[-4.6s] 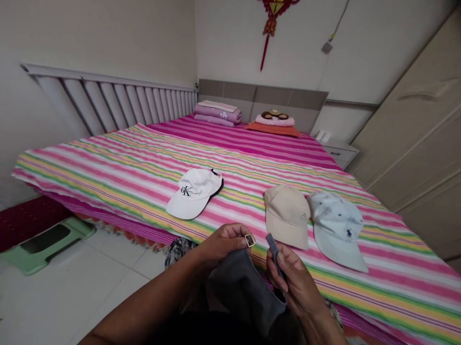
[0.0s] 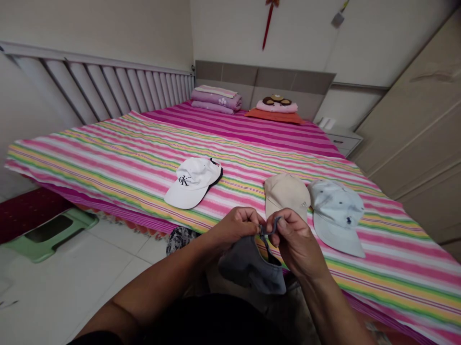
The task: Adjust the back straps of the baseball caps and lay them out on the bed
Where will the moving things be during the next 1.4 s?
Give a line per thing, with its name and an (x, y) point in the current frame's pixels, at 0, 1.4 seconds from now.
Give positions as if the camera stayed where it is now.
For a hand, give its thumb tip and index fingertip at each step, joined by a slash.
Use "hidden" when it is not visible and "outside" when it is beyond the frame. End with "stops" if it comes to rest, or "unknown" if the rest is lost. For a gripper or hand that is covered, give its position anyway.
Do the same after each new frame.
left hand: (262, 231)/(256, 229) (267, 236)/(265, 238)
right hand: (278, 218)/(277, 223) (272, 229)/(279, 228)

